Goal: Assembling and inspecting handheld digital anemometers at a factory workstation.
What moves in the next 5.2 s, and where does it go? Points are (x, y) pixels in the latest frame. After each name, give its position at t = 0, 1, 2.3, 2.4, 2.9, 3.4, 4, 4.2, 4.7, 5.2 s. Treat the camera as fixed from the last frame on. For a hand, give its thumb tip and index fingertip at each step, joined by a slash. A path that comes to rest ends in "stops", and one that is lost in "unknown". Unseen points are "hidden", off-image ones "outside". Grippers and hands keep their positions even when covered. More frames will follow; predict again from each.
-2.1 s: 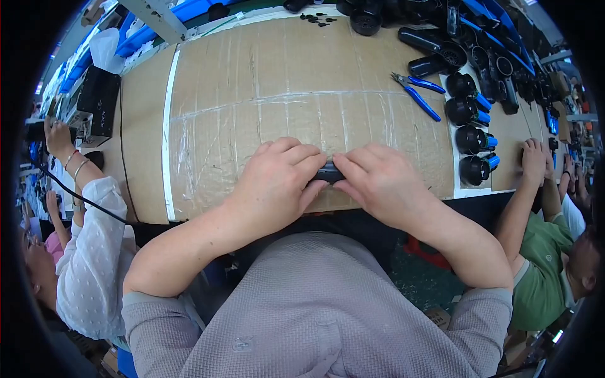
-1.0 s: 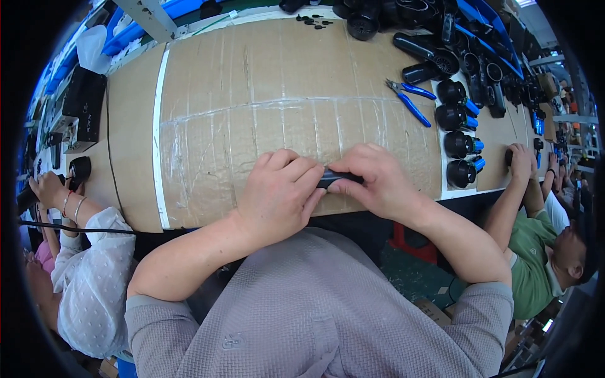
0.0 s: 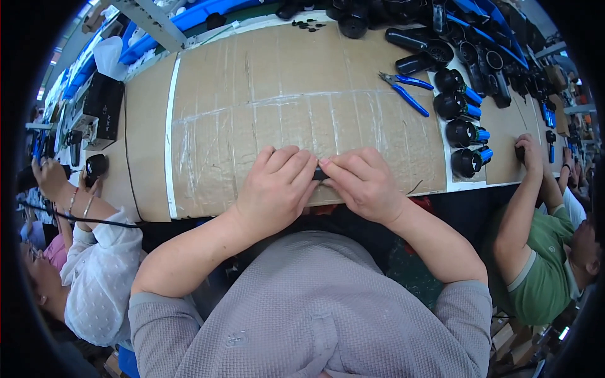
assembled black handheld anemometer: (319, 173) (309, 179) (266, 198) (270, 204) (262, 138) (256, 110) (248, 118) (249, 120) (251, 118) (256, 107)
left hand: (312, 183)/(318, 154) (314, 188)/(300, 149) (246, 272)/(286, 138) (261, 275)/(297, 144) (199, 95)/(245, 82) (211, 94)/(232, 81) (224, 102)/(228, 82) (224, 100)/(231, 87) (216, 97)/(233, 84) (213, 96)/(232, 76)
right hand: (332, 180)/(324, 160) (295, 173)/(310, 163) (275, 189)/(265, 167) (275, 194)/(267, 177) (275, 160)/(265, 138) (273, 114)/(258, 114) (271, 132)/(258, 119) (273, 134)/(259, 119) (274, 132)/(260, 119) (276, 116)/(262, 110)

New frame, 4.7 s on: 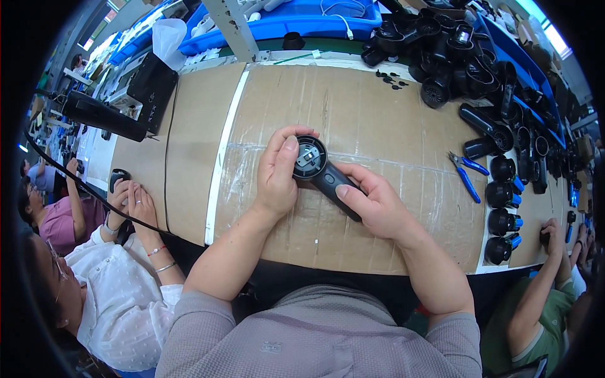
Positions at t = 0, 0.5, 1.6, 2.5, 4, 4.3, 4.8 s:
assembled black handheld anemometer: (321, 173) (331, 166) (336, 173) (338, 172) (366, 144) (369, 146) (282, 127)
left hand: (292, 142)/(310, 131) (289, 140)/(309, 120) (298, 157)/(310, 124) (295, 155)/(309, 123) (307, 146)/(314, 125) (342, 176)/(344, 142) (269, 150)/(264, 121)
right hand: (341, 193)/(327, 173) (348, 180)/(332, 166) (347, 181)/(334, 168) (346, 182)/(333, 169) (376, 145)/(352, 145) (373, 145)/(349, 144) (411, 212)/(419, 187)

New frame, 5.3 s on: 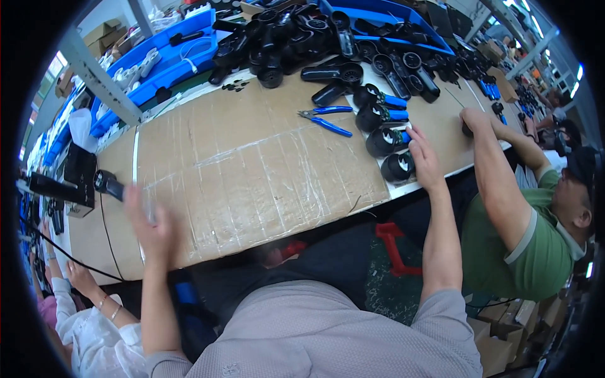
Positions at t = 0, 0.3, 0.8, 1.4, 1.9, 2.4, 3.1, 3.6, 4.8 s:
assembled black handheld anemometer: (111, 186) (86, 252) stops
anemometer body with blue battery: (400, 166) (338, 195) (239, 147) (236, 154) (235, 214) (233, 218) (234, 221) (230, 219) (239, 215)
anemometer body with blue battery: (389, 142) (330, 159) (236, 121) stops
black cover shell with round grille: (335, 73) (335, 73) (335, 73) (314, 65) (326, 150) (331, 138) (257, 194) (284, 169) (262, 173)
left hand: (158, 211)/(142, 184) (279, 234)/(266, 189) (243, 162)/(223, 137) (238, 169)/(220, 148) (240, 231)/(224, 199) (241, 234)/(225, 201) (239, 234)/(223, 199) (243, 229)/(233, 197) (247, 223)/(245, 204)
right hand: (410, 144)/(405, 131) (341, 171)/(351, 149) (278, 110)/(290, 98) (330, 61)/(323, 73) (348, 169)/(351, 175) (354, 154)/(363, 136) (289, 206)/(279, 182) (308, 188)/(305, 167) (257, 203)/(255, 178)

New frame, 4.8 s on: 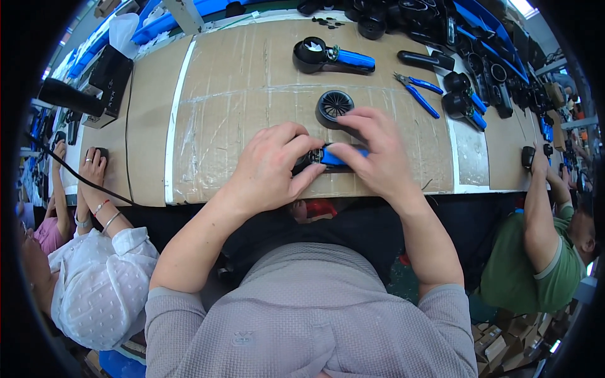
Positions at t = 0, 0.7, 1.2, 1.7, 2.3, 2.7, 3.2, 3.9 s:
anemometer body with blue battery: (318, 157) (315, 157) (314, 161) (317, 163) (318, 162) (314, 165) (310, 168) (305, 170)
black cover shell with round grille: (348, 119) (361, 127) (335, 147) (317, 156) (318, 155) (314, 159) (310, 172) (305, 177)
left hand: (312, 168)/(318, 146) (310, 164)/(316, 143) (299, 177)/(296, 129) (289, 182)/(289, 127) (290, 181)/(288, 127) (292, 184)/(282, 133) (295, 193)/(281, 153) (289, 202)/(283, 150)
right hand: (332, 149)/(338, 122) (380, 150)/(386, 130) (362, 167)/(360, 139) (349, 173)/(344, 144) (350, 172)/(344, 144) (345, 177)/(340, 149) (342, 181)/(337, 153) (342, 183)/(338, 157)

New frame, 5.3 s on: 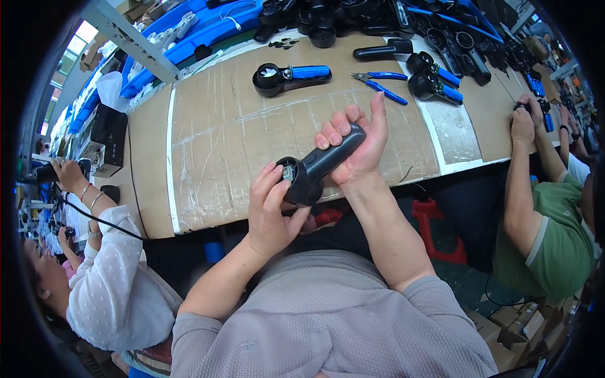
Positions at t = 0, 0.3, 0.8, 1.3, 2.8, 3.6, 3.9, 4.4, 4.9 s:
anemometer body with blue battery: (315, 167) (310, 174) (311, 163) (314, 167) (287, 179) (329, 165) (331, 167) (323, 166) (322, 178)
black cover shell with round grille: (320, 173) (314, 177) (315, 166) (317, 173) (290, 188) (335, 171) (338, 173) (329, 173) (329, 185)
left hand: (304, 199)/(288, 178) (312, 189)/(301, 155) (314, 180)/(306, 146) (310, 191)/(286, 158) (294, 189)/(281, 150) (350, 178)/(345, 141) (349, 177)/(344, 142) (340, 178)/(337, 143) (337, 183)/(337, 155)
right hand: (387, 96)/(361, 121) (380, 95)/(355, 127) (367, 88)/(351, 116) (375, 108)/(360, 124) (279, 200)/(275, 160) (345, 170)/(343, 136) (340, 175)/(343, 136) (338, 164)/(333, 132) (335, 172)/(321, 157)

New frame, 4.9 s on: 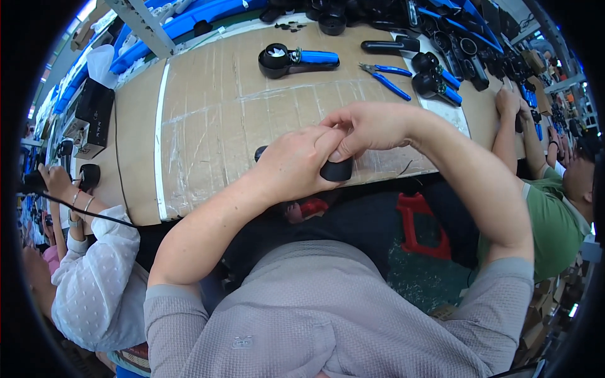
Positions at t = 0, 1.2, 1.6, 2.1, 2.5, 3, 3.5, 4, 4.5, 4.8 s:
anemometer body with blue battery: (321, 163) (289, 157) (289, 156) (296, 152) (290, 166) (290, 163) (296, 168) (288, 162) (291, 155) (293, 155)
black cover shell with round grille: (328, 170) (295, 163) (297, 161) (305, 150) (288, 172) (289, 169) (295, 174) (286, 169) (293, 160) (295, 160)
left hand: (336, 169)/(339, 140) (299, 178)/(284, 129) (297, 178)/(282, 130) (300, 183)/(271, 127) (290, 186)/(281, 128) (300, 184)/(283, 142) (301, 181)/(285, 143) (295, 173)/(278, 136) (287, 163)/(280, 134) (290, 165)/(291, 143)
right hand: (336, 157)/(320, 142) (316, 146)/(301, 130) (319, 143)/(301, 131) (320, 114)/(298, 110) (282, 146)/(282, 146) (283, 178)/(295, 159) (285, 164)/(295, 157) (290, 162)/(295, 150) (322, 167)/(315, 145) (317, 171)/(314, 148)

